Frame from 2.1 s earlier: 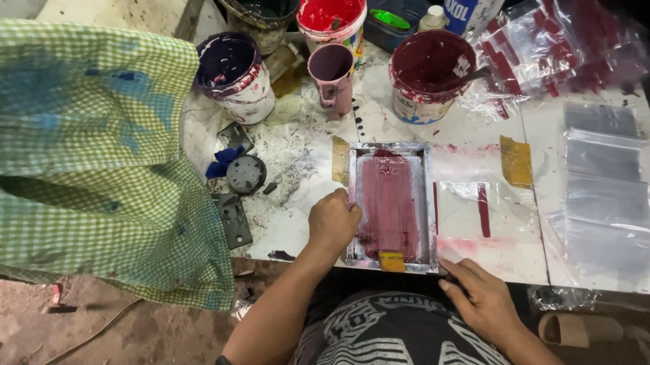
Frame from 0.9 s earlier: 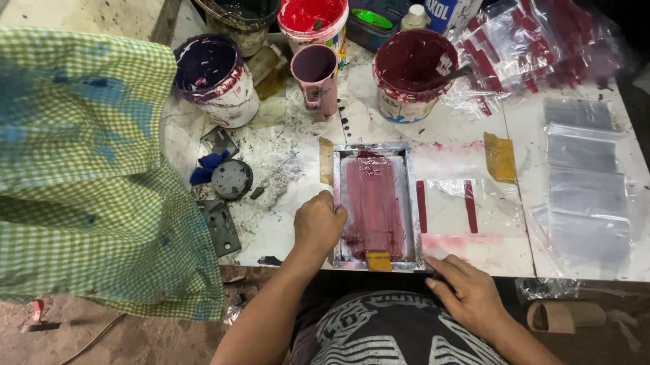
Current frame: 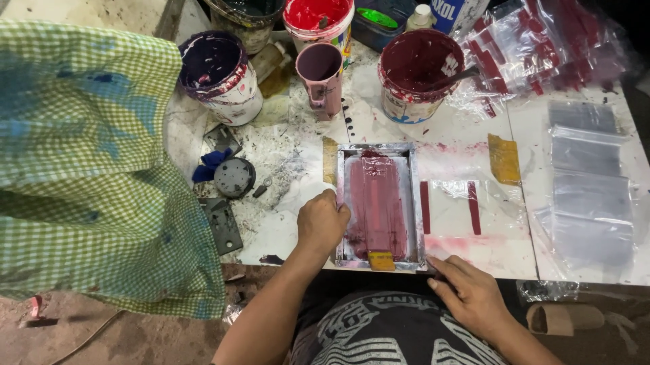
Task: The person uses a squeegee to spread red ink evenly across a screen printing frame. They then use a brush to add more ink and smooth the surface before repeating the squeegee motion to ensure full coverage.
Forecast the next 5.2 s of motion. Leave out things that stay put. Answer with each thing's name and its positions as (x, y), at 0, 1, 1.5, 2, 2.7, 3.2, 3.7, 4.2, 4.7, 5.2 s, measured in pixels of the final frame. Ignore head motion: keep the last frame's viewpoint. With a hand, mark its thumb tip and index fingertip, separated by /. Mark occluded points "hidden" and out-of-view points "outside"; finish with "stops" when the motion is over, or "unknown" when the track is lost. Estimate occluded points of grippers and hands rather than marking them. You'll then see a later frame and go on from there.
small yellow squeegee: (382, 261) (382, 261) (382, 261) (382, 261) (382, 261) (382, 261) (382, 261) (378, 261) (377, 161) (371, 161)
left hand: (341, 207)/(334, 212) (340, 207)/(335, 211) (340, 208)/(335, 212) (341, 208)/(335, 211) (341, 208)/(335, 212) (342, 208)/(335, 215) (367, 227)/(341, 196) (353, 265)/(339, 195) (351, 271)/(339, 202) (350, 273)/(339, 202)
right hand: (432, 282)/(429, 257) (433, 282)/(429, 257) (432, 282)/(430, 257) (433, 280)/(431, 254) (430, 282)/(426, 254) (430, 282)/(425, 255) (423, 275)/(419, 255) (381, 275)/(381, 259) (379, 168)/(377, 162) (376, 169)/(376, 168)

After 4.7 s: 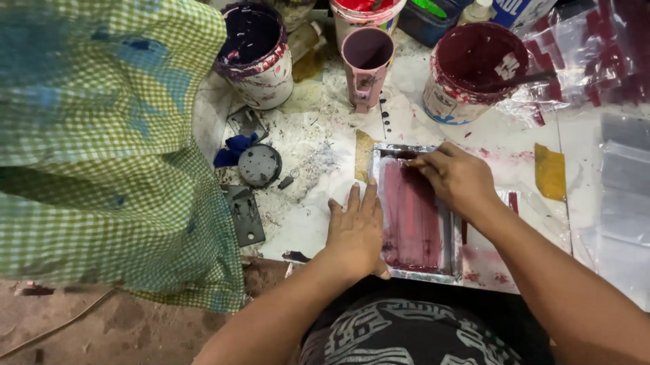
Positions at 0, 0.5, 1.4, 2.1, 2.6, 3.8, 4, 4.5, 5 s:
small yellow squeegee: (415, 162) (408, 162) (413, 163) (425, 173) (415, 164) (420, 183) (409, 167) (414, 165) (410, 220)
right hand: (418, 170)/(416, 163) (415, 171)/(414, 170) (415, 167)/(416, 162) (431, 187)/(429, 178) (416, 173)/(415, 166) (423, 189)/(423, 185) (413, 170)/(415, 165) (417, 167)/(417, 162) (418, 223)/(414, 220)

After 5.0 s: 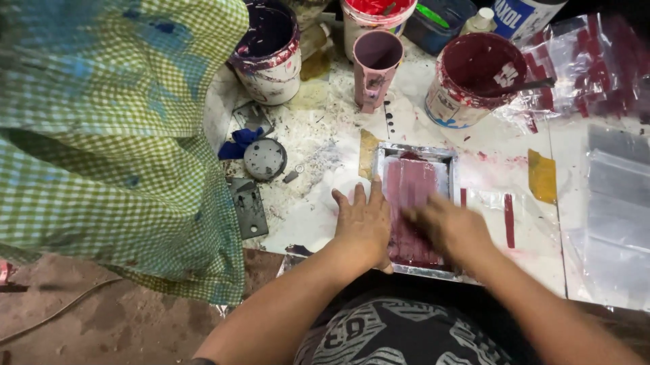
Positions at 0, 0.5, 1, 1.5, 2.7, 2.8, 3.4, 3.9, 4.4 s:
small yellow squeegee: (414, 217) (428, 193) (414, 165) (414, 157) (416, 175) (417, 166) (416, 175) (417, 170) (423, 252)
right hand: (422, 220)/(418, 217) (430, 200)/(428, 192) (416, 169)/(415, 165) (418, 162)/(416, 157) (420, 176)/(419, 170) (420, 178)/(419, 171) (420, 181)/(420, 176) (420, 180)/(418, 177) (424, 254)/(420, 249)

